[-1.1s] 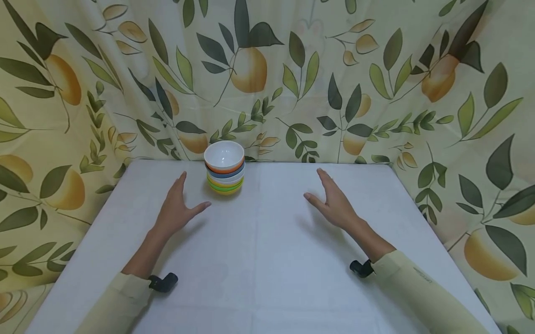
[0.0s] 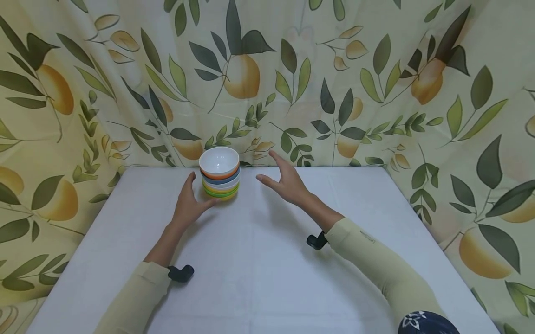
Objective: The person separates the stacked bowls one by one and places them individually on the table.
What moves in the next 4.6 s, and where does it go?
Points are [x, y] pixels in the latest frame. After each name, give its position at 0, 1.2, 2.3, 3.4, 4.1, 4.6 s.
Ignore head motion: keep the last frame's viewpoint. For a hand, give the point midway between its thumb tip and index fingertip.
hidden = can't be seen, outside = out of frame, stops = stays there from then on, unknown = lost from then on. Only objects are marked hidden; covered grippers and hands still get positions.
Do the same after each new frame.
white bowl: [219, 161] [218, 160] [218, 160] [247, 145] [293, 159] [298, 163]
left hand: [216, 184] [225, 184] stops
right hand: [273, 162] [235, 158] [229, 161] [259, 145] [303, 161] [308, 163]

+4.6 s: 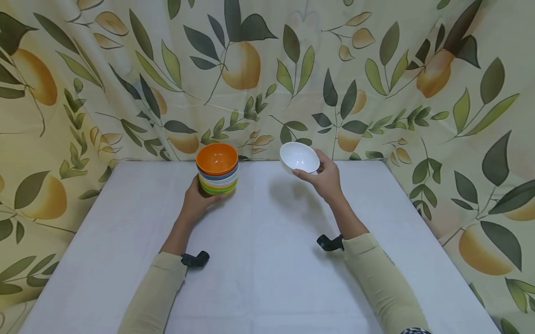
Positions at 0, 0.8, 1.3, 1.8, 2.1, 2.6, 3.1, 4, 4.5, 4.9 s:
white bowl: [299, 159] [275, 160] [269, 167] [265, 171] [265, 175] [262, 179] stops
right hand: [310, 159] [288, 161] [282, 167] [276, 172] [275, 175] [272, 180] stops

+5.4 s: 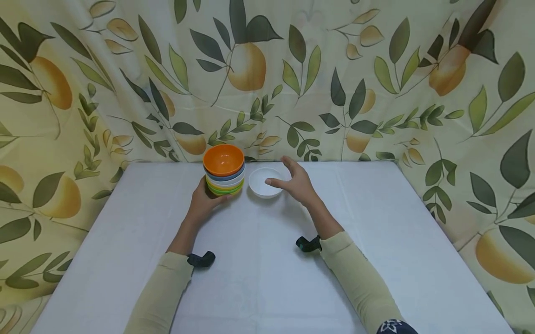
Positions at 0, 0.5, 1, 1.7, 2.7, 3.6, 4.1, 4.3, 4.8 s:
orange bowl: [223, 161] [223, 161] [223, 161] [222, 162] [223, 155] [251, 154] [268, 160] [274, 161] [294, 166]
right hand: [285, 167] [262, 160] [242, 158] [235, 161] [235, 155] [260, 154] [278, 160] [287, 161] [305, 165]

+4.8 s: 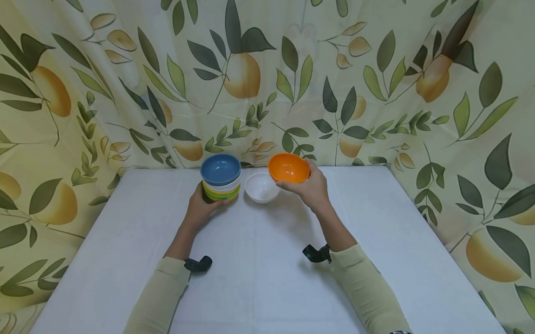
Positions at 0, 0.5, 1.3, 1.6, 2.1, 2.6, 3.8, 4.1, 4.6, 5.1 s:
orange bowl: [289, 170] [299, 171] [301, 177] [301, 179] [300, 184] stops
right hand: [299, 169] [309, 170] [312, 176] [312, 179] [313, 184] [313, 188] [317, 181] [307, 174] [280, 165] [250, 161]

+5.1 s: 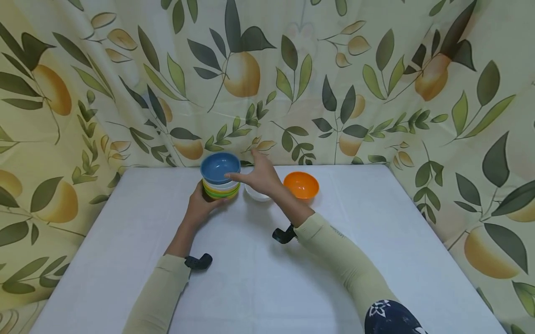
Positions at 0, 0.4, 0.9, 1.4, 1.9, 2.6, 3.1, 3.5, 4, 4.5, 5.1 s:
blue bowl: [220, 168] [220, 168] [219, 168] [219, 168] [218, 166] [224, 160] [236, 165] [254, 169] [283, 168] [306, 167] [329, 171]
right hand: [250, 160] [236, 167] [232, 169] [233, 167] [232, 165] [239, 159] [250, 163] [265, 167] [296, 167] [319, 167] [343, 170]

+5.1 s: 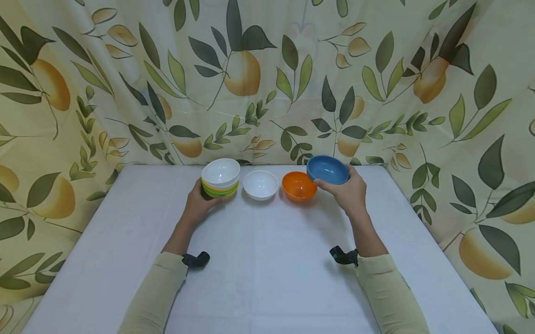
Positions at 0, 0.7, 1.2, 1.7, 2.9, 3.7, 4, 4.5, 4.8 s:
blue bowl: [328, 172] [336, 173] [337, 178] [337, 185] [336, 188] stops
right hand: [341, 171] [350, 173] [352, 179] [352, 186] [350, 192] [350, 191] [349, 192] [353, 189] [355, 182]

